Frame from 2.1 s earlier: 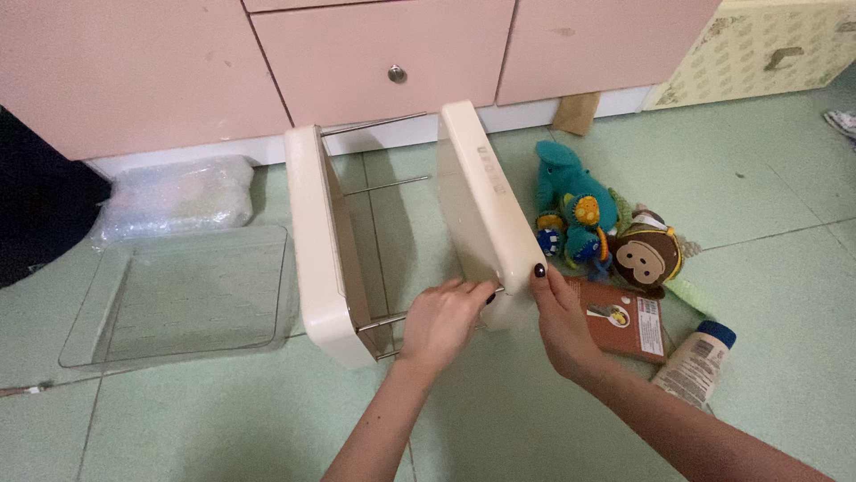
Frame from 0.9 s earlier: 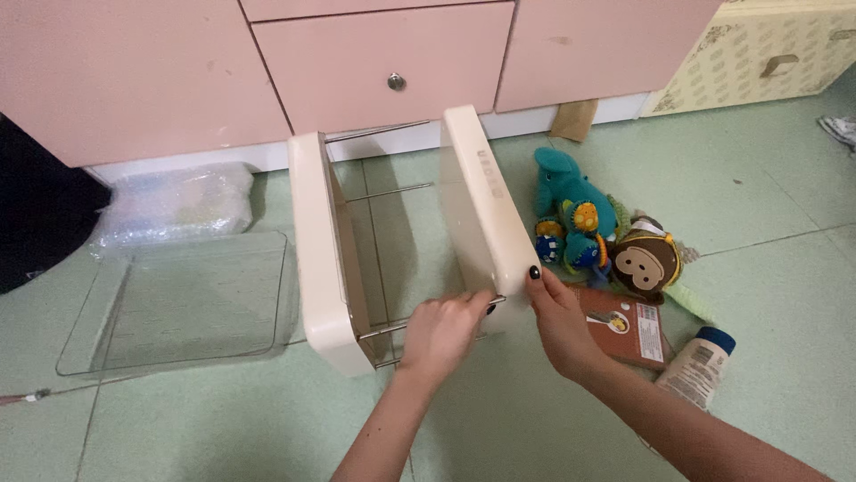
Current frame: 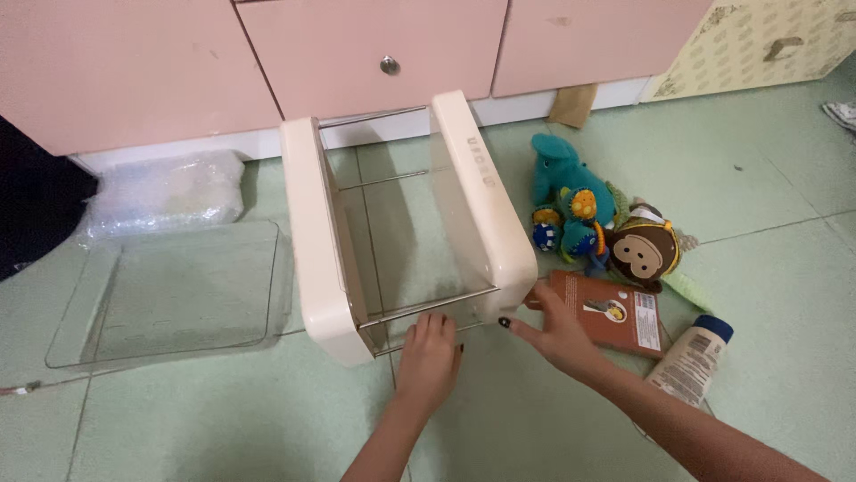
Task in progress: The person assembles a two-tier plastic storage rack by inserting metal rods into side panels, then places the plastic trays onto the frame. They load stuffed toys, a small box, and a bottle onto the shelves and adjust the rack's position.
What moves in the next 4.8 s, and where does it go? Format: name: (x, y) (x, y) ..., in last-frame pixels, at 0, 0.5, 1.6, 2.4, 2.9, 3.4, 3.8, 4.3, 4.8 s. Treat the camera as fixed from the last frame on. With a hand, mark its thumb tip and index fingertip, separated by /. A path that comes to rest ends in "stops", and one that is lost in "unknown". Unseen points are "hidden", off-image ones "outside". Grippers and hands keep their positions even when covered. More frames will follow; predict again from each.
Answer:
cream plastic two-tier rack with metal rods: (401, 228) (402, 229) (401, 228) (395, 227) (392, 227) (395, 227) (401, 227) (405, 237) (415, 266)
left hand: (454, 351)/(451, 328) (458, 337)/(471, 325) (457, 337)/(469, 324) (457, 313)/(465, 303) (451, 312)/(463, 301) (430, 278)/(422, 250) (335, 229)/(264, 216) (338, 252)/(285, 234) (330, 255)/(300, 223)
right hand: (511, 323)/(518, 291) (517, 315)/(522, 314) (510, 327)/(513, 319) (496, 238)/(491, 220) (495, 246)/(493, 226) (502, 248)/(497, 232) (498, 199)/(487, 207) (481, 218)/(493, 220) (501, 277)/(488, 292)

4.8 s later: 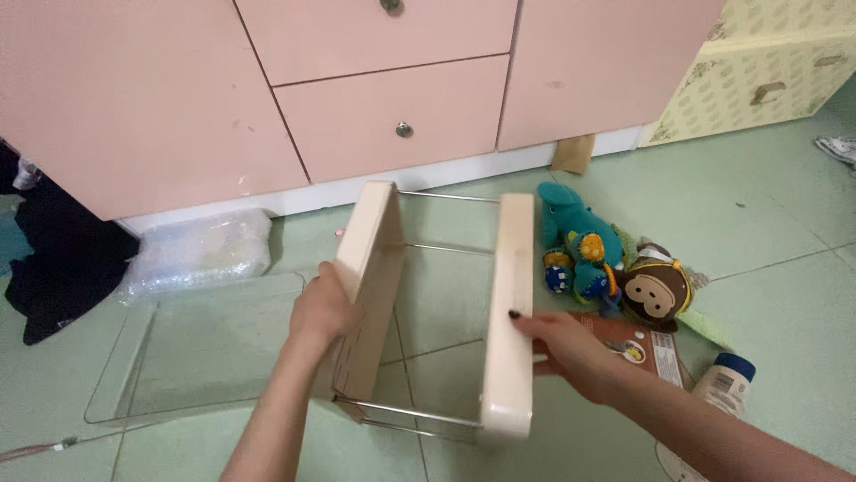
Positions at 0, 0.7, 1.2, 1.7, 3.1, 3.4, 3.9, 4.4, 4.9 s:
cream plastic two-tier rack with metal rods: (435, 311) (430, 313) (400, 298) (400, 295) (426, 269) stops
left hand: (356, 303)/(328, 275) (360, 230)/(391, 203) (442, 262)/(451, 226) (433, 328)/(361, 297) (375, 351)/(348, 338) (362, 351)/(343, 356) (361, 344)/(347, 354) (362, 344)/(353, 357) (363, 344)/(355, 356)
right hand: (516, 319)/(505, 333) (606, 277)/(600, 296) (513, 360)/(505, 373) (509, 245)/(525, 194) (449, 351)/(429, 317) (448, 353)/(438, 352) (434, 359)/(427, 353) (443, 356)/(431, 353) (442, 351)/(435, 349)

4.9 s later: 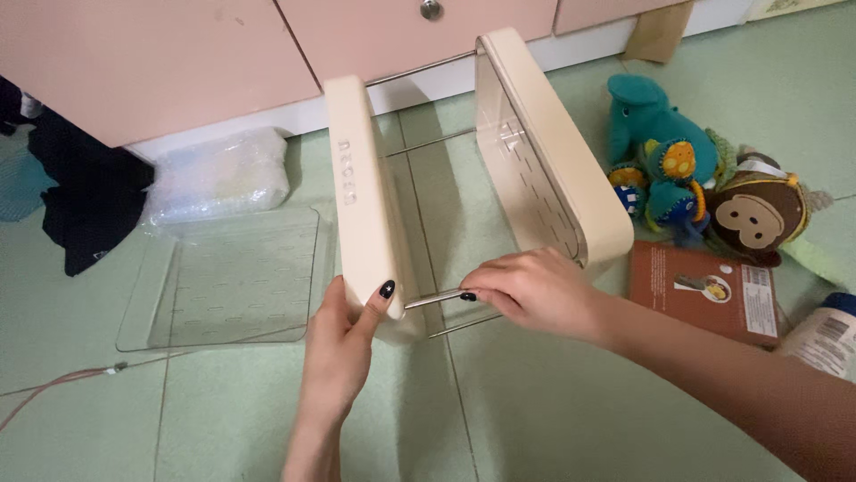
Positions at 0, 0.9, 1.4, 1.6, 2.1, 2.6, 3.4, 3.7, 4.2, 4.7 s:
left hand: (385, 286)/(377, 298) (388, 283)/(380, 289) (403, 322)/(382, 281) (398, 314)/(384, 285) (400, 314)/(387, 290) (404, 311)/(381, 299) (408, 304)/(382, 299) (405, 301)/(384, 294) (405, 302)/(389, 286) (399, 291)/(380, 272)
right hand: (480, 293)/(471, 291) (472, 299)/(464, 295) (469, 298)/(466, 291) (476, 294)/(472, 288) (483, 291)/(470, 285) (468, 288)/(462, 287) (458, 282)/(444, 279) (468, 283)/(447, 274) (465, 283)/(443, 297) (459, 272)/(441, 270)

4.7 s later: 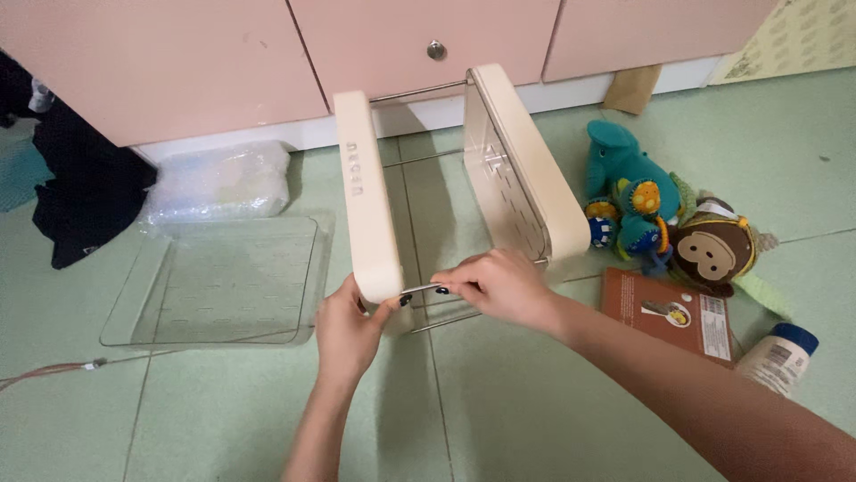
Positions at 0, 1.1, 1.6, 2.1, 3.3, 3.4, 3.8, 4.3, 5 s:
cream plastic two-tier rack with metal rods: (448, 198) (447, 187) (453, 189) (452, 186) (461, 198) (461, 200) (458, 179) (451, 178) (449, 176)
left hand: (396, 301)/(380, 283) (399, 284)/(378, 267) (404, 281)/(382, 249) (401, 317)/(386, 310) (377, 286)/(369, 286) (370, 279)/(364, 279) (317, 219)/(336, 230) (306, 149)/(321, 154) (319, 111)/(329, 142)
right hand: (453, 286)/(436, 284) (469, 268)/(465, 264) (474, 264)/(470, 258) (545, 284)/(588, 227) (556, 230)/(599, 204) (565, 220)/(606, 186) (571, 166)/(607, 152) (553, 111)/(592, 130) (538, 92)/(577, 99)

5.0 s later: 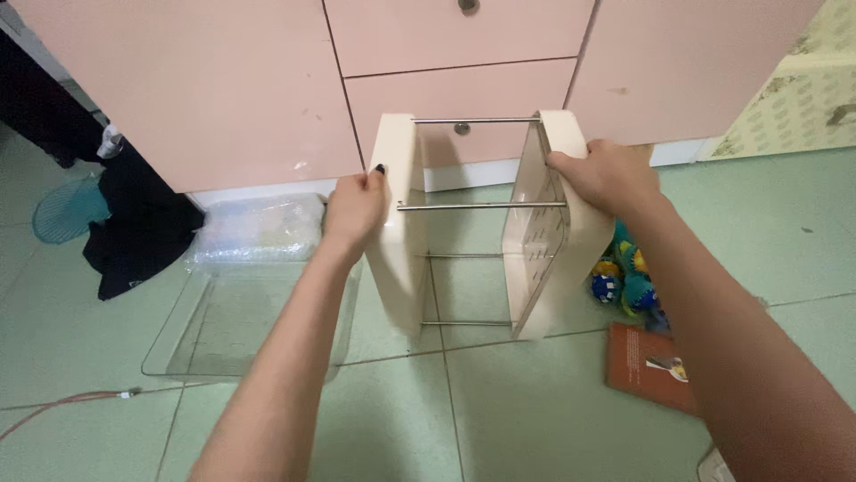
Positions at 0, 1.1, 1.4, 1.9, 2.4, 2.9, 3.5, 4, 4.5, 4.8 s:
left hand: (377, 170)/(379, 194) (374, 217)/(388, 237) (393, 230)/(387, 226) (415, 247)/(415, 191) (410, 249)/(410, 191) (416, 257)/(413, 195) (415, 263)/(412, 200) (414, 259)/(412, 198) stops
right hand: (553, 162)/(583, 168) (520, 176)/(539, 139) (474, 267)/(459, 215) (483, 241)/(470, 238) (486, 240)/(478, 231) (486, 240)/(481, 234) (484, 242)/(490, 244) (476, 241)/(484, 241) (471, 245)/(472, 233) (447, 256)/(432, 237)

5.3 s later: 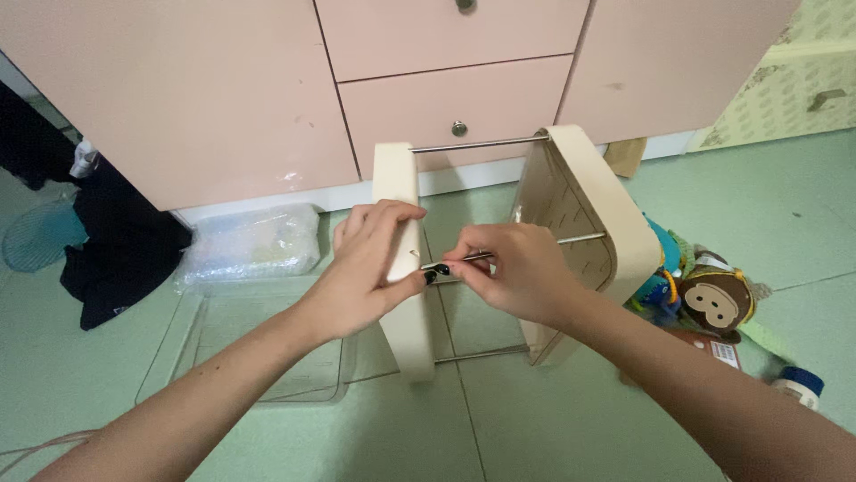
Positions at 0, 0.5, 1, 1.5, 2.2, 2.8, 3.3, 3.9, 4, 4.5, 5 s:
left hand: (423, 282)/(421, 215) (423, 280)/(421, 215) (422, 282)/(422, 217) (419, 281)/(421, 217) (417, 281)/(421, 217) (419, 279)/(419, 216) (416, 270)/(422, 231) (419, 262)/(428, 225) (419, 260)/(428, 224) (423, 266)/(425, 225) (424, 276)/(427, 234)
right hand: (451, 269)/(458, 267) (449, 264)/(463, 257) (448, 258)/(463, 257) (443, 257)/(460, 257) (445, 259)/(463, 258) (442, 254)/(461, 250) (444, 253)/(464, 249) (443, 249)/(468, 245) (445, 249)/(467, 247) stops

